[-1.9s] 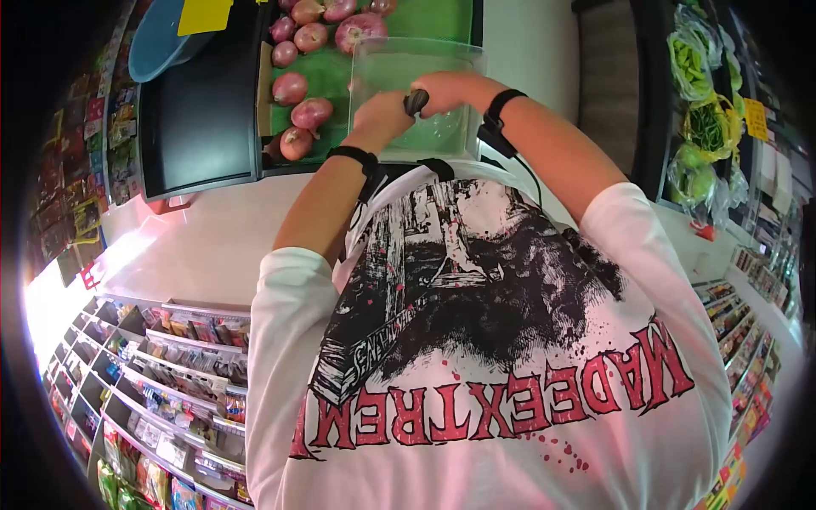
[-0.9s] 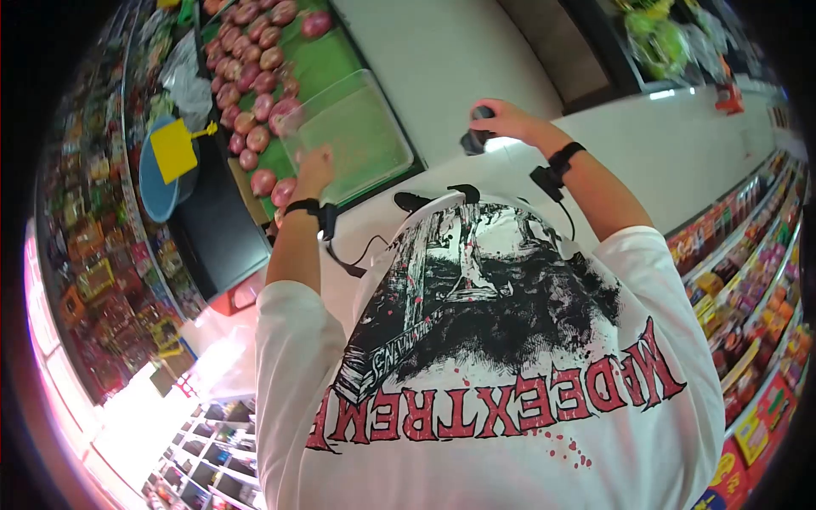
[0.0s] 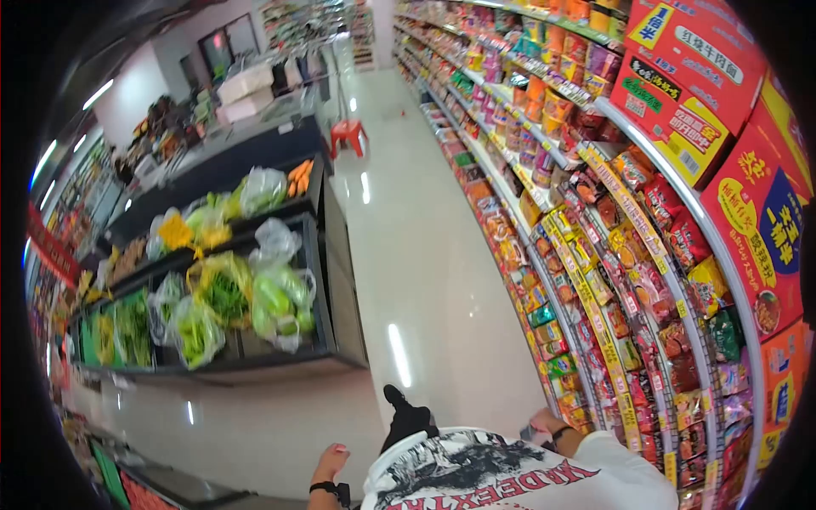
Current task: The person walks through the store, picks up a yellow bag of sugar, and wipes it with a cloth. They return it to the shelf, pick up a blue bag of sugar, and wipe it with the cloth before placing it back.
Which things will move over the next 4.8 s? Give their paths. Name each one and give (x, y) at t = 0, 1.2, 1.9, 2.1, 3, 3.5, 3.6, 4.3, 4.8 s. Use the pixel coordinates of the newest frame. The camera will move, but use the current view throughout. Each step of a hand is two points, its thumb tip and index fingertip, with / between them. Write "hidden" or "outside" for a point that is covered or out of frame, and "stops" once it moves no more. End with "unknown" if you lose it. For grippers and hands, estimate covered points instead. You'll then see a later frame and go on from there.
grey cloth: (532, 433) (500, 230) (403, 86) (398, 81) (371, 57) (381, 52) (390, 46) (399, 40) (385, 31)
left hand: (346, 449)/(345, 447) (404, 132)/(407, 137) (406, 88)/(403, 93) (399, 83)/(396, 86) (364, 60)/(364, 61) (359, 57)/(359, 59) (362, 54)/(362, 55) (366, 46)/(367, 47) (375, 33)/(376, 33)
right hand: (529, 425)/(533, 427) (493, 227)/(503, 231) (411, 86)/(411, 86) (407, 79)/(408, 79) (376, 53)/(378, 55) (398, 46)/(397, 48) (398, 41)/(397, 43) (408, 36)/(407, 35) (384, 32)/(382, 32)

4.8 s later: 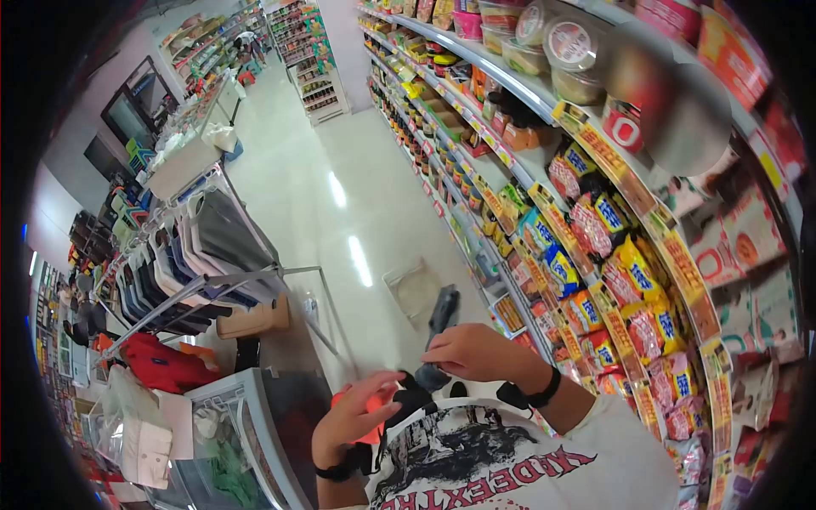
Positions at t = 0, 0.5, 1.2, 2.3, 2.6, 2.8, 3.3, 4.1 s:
grey cloth: (440, 334) (337, 235) (297, 125) (283, 58) (288, 49) (294, 47) (294, 33) (324, 20)
left hand: (400, 412)/(400, 379) (330, 243)/(342, 231) (293, 132)/(293, 127) (280, 62)/(281, 63) (288, 50)/(287, 53) (292, 47)/(290, 49) (294, 34)/(295, 34) (319, 20)/(321, 19)
right hand: (444, 366)/(431, 360) (345, 222)/(339, 215) (303, 112)/(304, 111) (288, 53)/(289, 53) (288, 47)/(290, 47) (295, 46)/(296, 47) (297, 34)/(298, 34) (332, 19)/(333, 18)

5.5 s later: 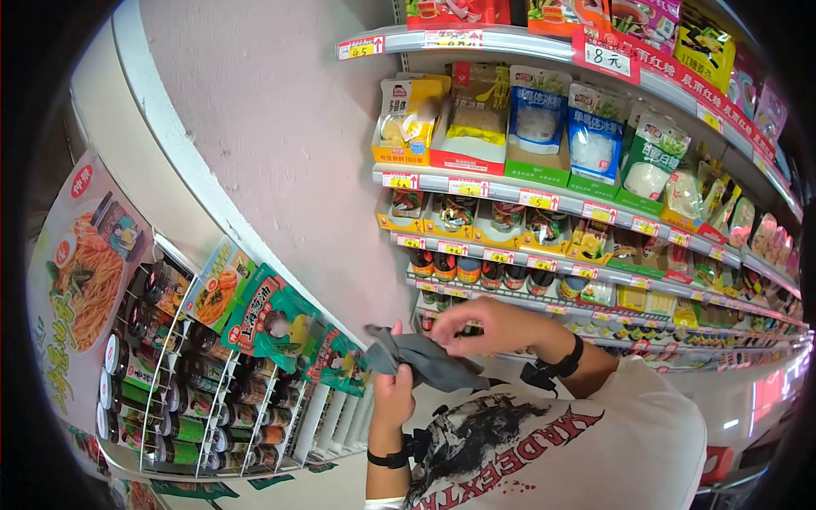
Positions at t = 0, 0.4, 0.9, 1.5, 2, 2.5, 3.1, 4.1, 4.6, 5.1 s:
grey cloth: (418, 360) (439, 360) (436, 340) (478, 338) (592, 251) (630, 268) (643, 262) (611, 236) (571, 234) (542, 354)
yellow and gold sugar bag: (478, 110) (478, 110) (478, 110) (478, 110) (478, 110) (478, 110) (475, 112) (485, 106) (519, 209) (483, 344)
left hand: (404, 361)/(397, 327) (425, 361)/(437, 343) (410, 360)/(407, 354) (392, 321)/(407, 344) (474, 187)/(465, 189) (451, 100)/(435, 99) (491, 74)/(471, 70) (460, 81)/(460, 84) (493, 208)/(507, 207) (454, 359)/(474, 338)
right hand: (454, 359)/(435, 335) (462, 368)/(471, 354) (463, 302)/(466, 305) (500, 313)/(505, 304) (603, 253)/(606, 247) (634, 260)/(637, 256) (637, 254)/(642, 251) (626, 235)/(611, 216) (586, 279)/(568, 215) (536, 347)/(570, 289)

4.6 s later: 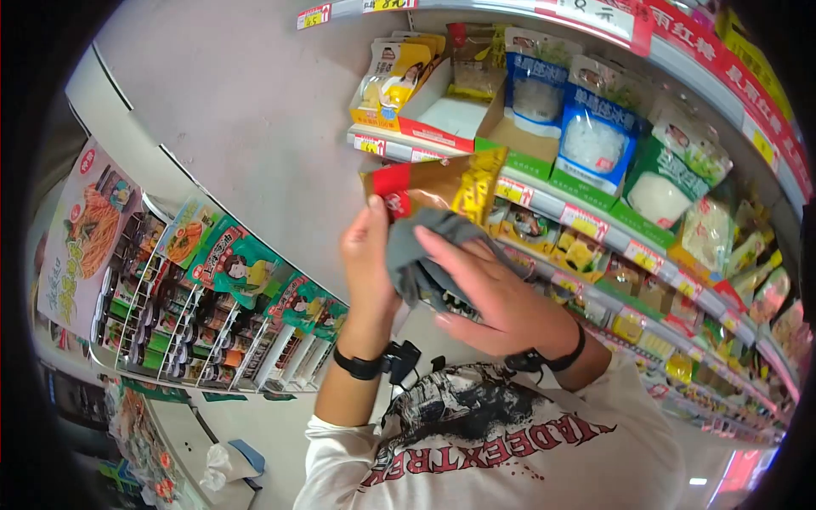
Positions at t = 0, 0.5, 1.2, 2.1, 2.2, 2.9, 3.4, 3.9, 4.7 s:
grey cloth: (427, 258) (392, 373) (424, 450) (660, 486) (663, 484) (662, 472) (658, 467) (620, 458) (563, 451)
yellow and gold sugar bag: (440, 201) (359, 337) (395, 387) (666, 429) (678, 424) (663, 421) (645, 407) (593, 376) (538, 364)
left hand: (372, 202)/(401, 201) (301, 344)/(329, 331) (327, 404)/(357, 389) (657, 484)/(651, 473) (654, 487)/(648, 472) (660, 466)/(657, 460) (647, 440)/(646, 433) (580, 406)/(598, 390) (522, 410)/(550, 397)
right hand: (442, 319)/(418, 233) (387, 363)/(436, 320) (435, 429)/(435, 406) (690, 466)/(685, 456) (694, 464)/(691, 454) (690, 452)/(685, 441) (675, 455)/(682, 433) (649, 442)/(648, 424) (607, 433)/(589, 415)

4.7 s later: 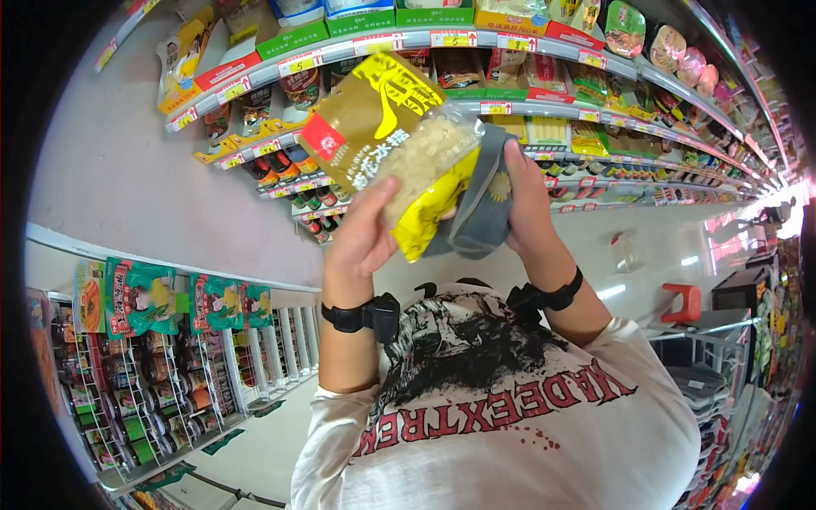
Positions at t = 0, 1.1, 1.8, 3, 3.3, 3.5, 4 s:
grey cloth: (482, 198) (587, 173) (622, 182) (567, 130) (486, 185) (473, 177) (473, 175)
yellow and gold sugar bag: (398, 150) (558, 124) (586, 149) (519, 150) (444, 132) (404, 140) (372, 143)
left hand: (389, 170)/(420, 155) (545, 189)/(544, 186) (555, 145)/(572, 132) (470, 148)/(502, 117) (378, 164)/(415, 124) (328, 180)/(367, 126) (307, 181)/(330, 137)
right hand: (504, 143)/(476, 147) (581, 128)/(570, 124) (640, 146)/(623, 130) (562, 177)/(561, 130) (506, 220)/(488, 218) (483, 192)/(473, 187) (488, 160)/(480, 149)

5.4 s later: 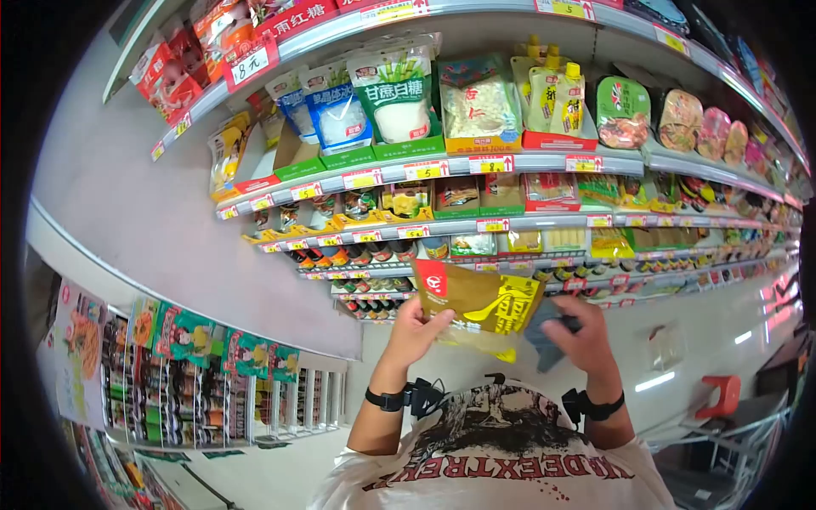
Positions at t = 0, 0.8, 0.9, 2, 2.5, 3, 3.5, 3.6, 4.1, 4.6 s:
grey cloth: (548, 331) (602, 328) (589, 321) (497, 289) (484, 292) (489, 305) (490, 301) (489, 299) (485, 260) (547, 323)
yellow and gold sugar bag: (476, 309) (244, 153) (233, 142) (263, 115) (262, 114) (269, 129) stops
blue and white sugar bag: (294, 108) (294, 108) (294, 108) (294, 108) (294, 108) (299, 107) (282, 116) (271, 123) (376, 196) (521, 267)
left hand: (448, 314)/(448, 293) (230, 174)/(232, 171) (223, 163)/(222, 161) (259, 126)/(255, 116) (277, 128)/(278, 115) (284, 95)/(284, 97) (271, 116)/(270, 107) (257, 119)/(254, 110) (334, 165)/(363, 161) (512, 257)/(528, 260)
right hand: (545, 326)/(546, 307) (617, 304)/(613, 302) (607, 297)/(601, 296) (517, 269)/(511, 271) (504, 271)/(498, 277) (509, 284)/(503, 287) (506, 280)/(502, 278) (503, 275)/(500, 272) (489, 259)/(492, 240) (546, 267)/(531, 276)

